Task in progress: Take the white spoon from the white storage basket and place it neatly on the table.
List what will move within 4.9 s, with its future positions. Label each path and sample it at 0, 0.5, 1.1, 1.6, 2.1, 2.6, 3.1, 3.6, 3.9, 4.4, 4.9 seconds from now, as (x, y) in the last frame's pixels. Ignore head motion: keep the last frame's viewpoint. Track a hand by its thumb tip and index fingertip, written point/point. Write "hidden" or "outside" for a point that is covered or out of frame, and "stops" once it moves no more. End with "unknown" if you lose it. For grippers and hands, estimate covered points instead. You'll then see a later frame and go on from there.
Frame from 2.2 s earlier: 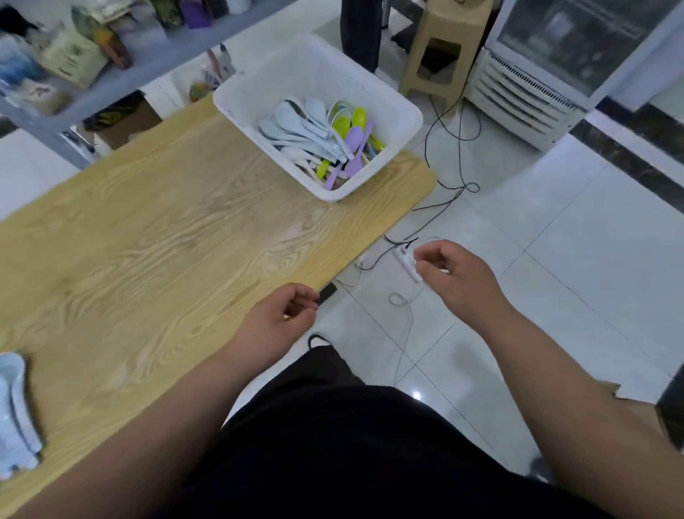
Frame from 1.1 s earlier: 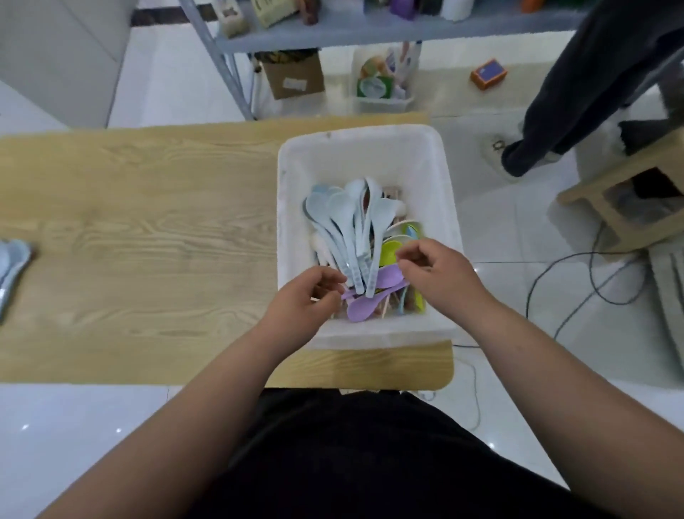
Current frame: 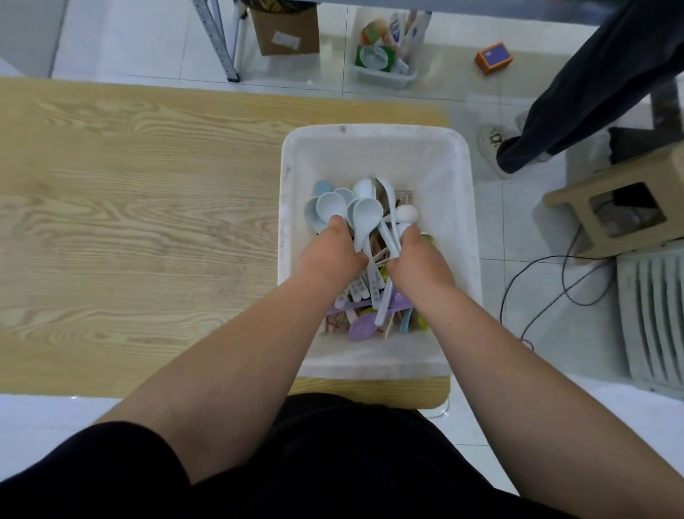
pale blue spoon: (366, 233) (359, 229) (369, 232) (373, 250) (385, 303) (305, 361) outside outside outside outside outside
pair of pale blue spoons: (388, 217) (387, 224) (401, 228) (420, 225) (377, 287) (292, 346) (42, 499) outside outside outside outside
left hand: (363, 251)/(343, 234) (357, 246)/(353, 243) (376, 251)/(372, 248) (390, 263)/(382, 267) (386, 297)/(395, 295) (309, 345)/(327, 349) (69, 506)/(87, 488) outside outside outside outside
right hand: (398, 255)/(404, 239) (392, 259)/(402, 247) (417, 261)/(417, 258) (456, 285)/(455, 283) (453, 313)/(456, 320) (366, 381)/(368, 379) outside outside outside outside outside

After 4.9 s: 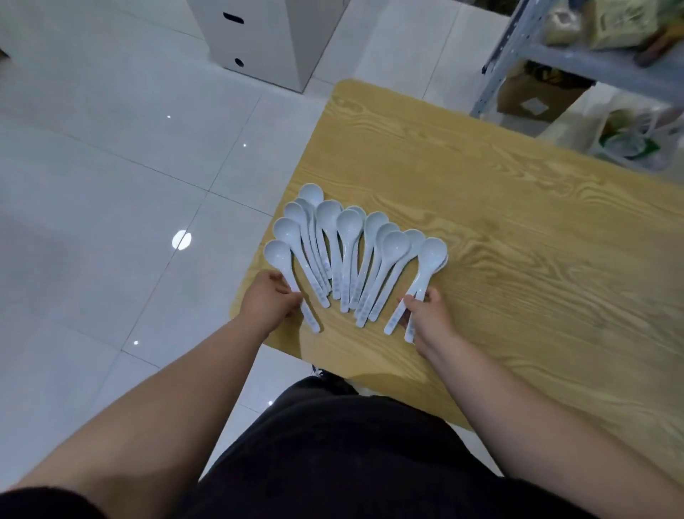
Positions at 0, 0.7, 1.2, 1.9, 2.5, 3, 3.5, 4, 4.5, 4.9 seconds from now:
pale blue spoon: (289, 276) (296, 261) (295, 261) (288, 255) stops
left hand: (300, 296)/(283, 283) (306, 283)/(297, 259) (304, 277)/(300, 252) (563, 491)/(590, 493) outside outside outside outside outside outside
right hand: (407, 295)/(409, 289) (395, 291)/(407, 273) (406, 300)/(425, 272) outside outside outside outside outside outside outside

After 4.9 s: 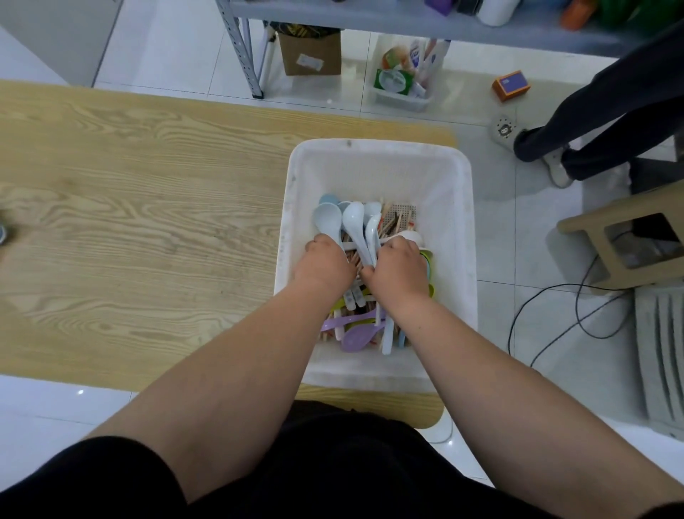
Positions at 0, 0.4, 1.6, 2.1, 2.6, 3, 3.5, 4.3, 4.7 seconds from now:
bunch of three pale blue spoons: (353, 231) (351, 229) (17, 379) outside outside outside outside outside outside
left hand: (347, 261)/(322, 245) (337, 264)/(343, 257) (2, 424)/outside outside outside outside outside outside outside
right hand: (368, 265)/(381, 261) (388, 251)/(387, 257) (31, 397)/(19, 393) outside outside outside outside outside outside

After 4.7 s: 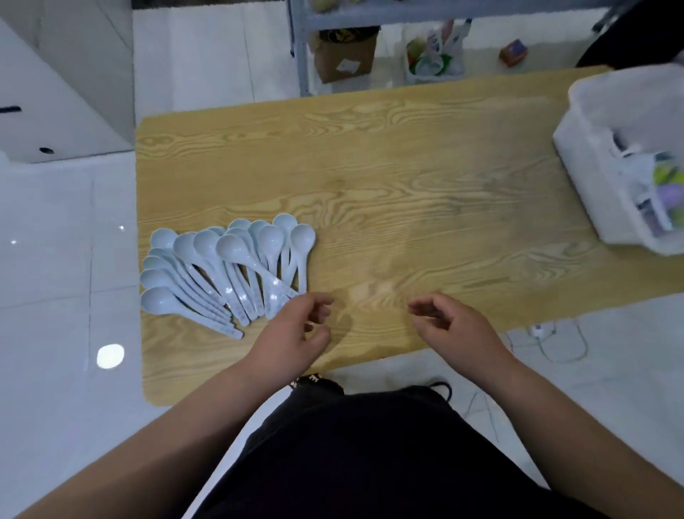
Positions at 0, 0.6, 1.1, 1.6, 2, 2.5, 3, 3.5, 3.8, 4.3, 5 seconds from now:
bunch of four pale blue spoons: (615, 165) (615, 165) (615, 165) (615, 165) (615, 165) (613, 156) (606, 155) (607, 152) (614, 152) (617, 164) (657, 162)
left hand: (323, 329)/(333, 304) (602, 329)/(631, 313) (682, 282)/outside outside outside (625, 165)/(593, 155) (610, 163)/(583, 142) (612, 160)/(595, 146) (627, 162)/(631, 158) (638, 174)/(632, 161) (660, 176)/(641, 170)
right hand: (413, 318)/(405, 306) outside outside outside outside (650, 171)/(648, 156) (635, 183)/(639, 159) (632, 180)/(625, 160) (629, 179)/(623, 171) (643, 181)/(638, 165) outside

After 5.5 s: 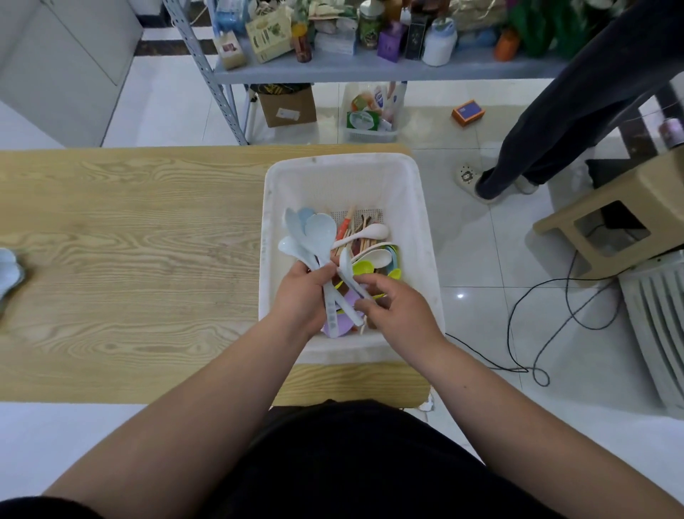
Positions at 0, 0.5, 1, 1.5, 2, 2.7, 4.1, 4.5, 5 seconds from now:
bunch of four pale blue spoons: (325, 262) (299, 315) (135, 411) outside outside outside outside outside outside
left hand: (332, 273)/(336, 261) (309, 337)/(305, 312) (136, 434)/(147, 413) outside outside outside outside outside outside
right hand: (357, 297)/(351, 276) (314, 325)/(313, 291) (158, 414)/(147, 408) outside outside outside outside outside outside

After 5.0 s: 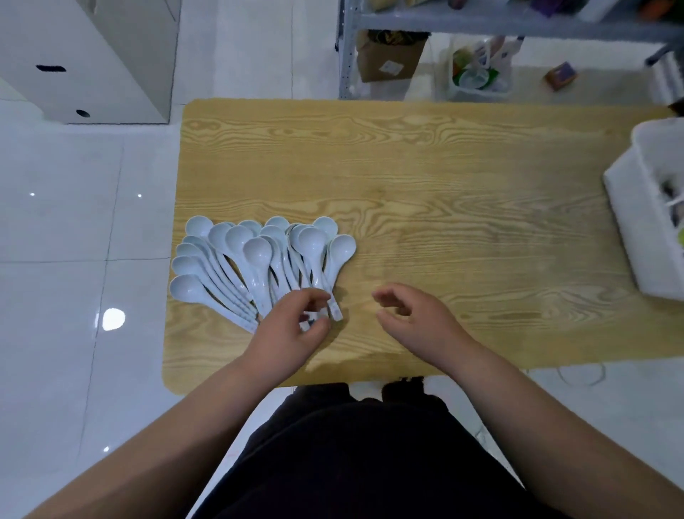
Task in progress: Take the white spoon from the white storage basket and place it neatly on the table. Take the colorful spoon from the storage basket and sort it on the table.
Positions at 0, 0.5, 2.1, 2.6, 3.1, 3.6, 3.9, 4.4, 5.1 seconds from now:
pair of white spoons: (655, 238) (655, 238) (655, 238) (653, 218) (641, 220) (682, 199) outside outside (642, 341)
white spoon: (671, 199) (671, 199) (671, 199) (656, 206) (651, 213) outside outside outside (654, 331)
left hand: (324, 317)/(330, 299) (536, 347)/(562, 331) outside (682, 236)/(663, 228) (662, 230)/(638, 219) outside outside outside (678, 368)/(658, 324)
right hand: (378, 311)/(370, 295) (649, 444)/(661, 427) outside outside/(681, 198) outside/(674, 204) outside outside outside outside

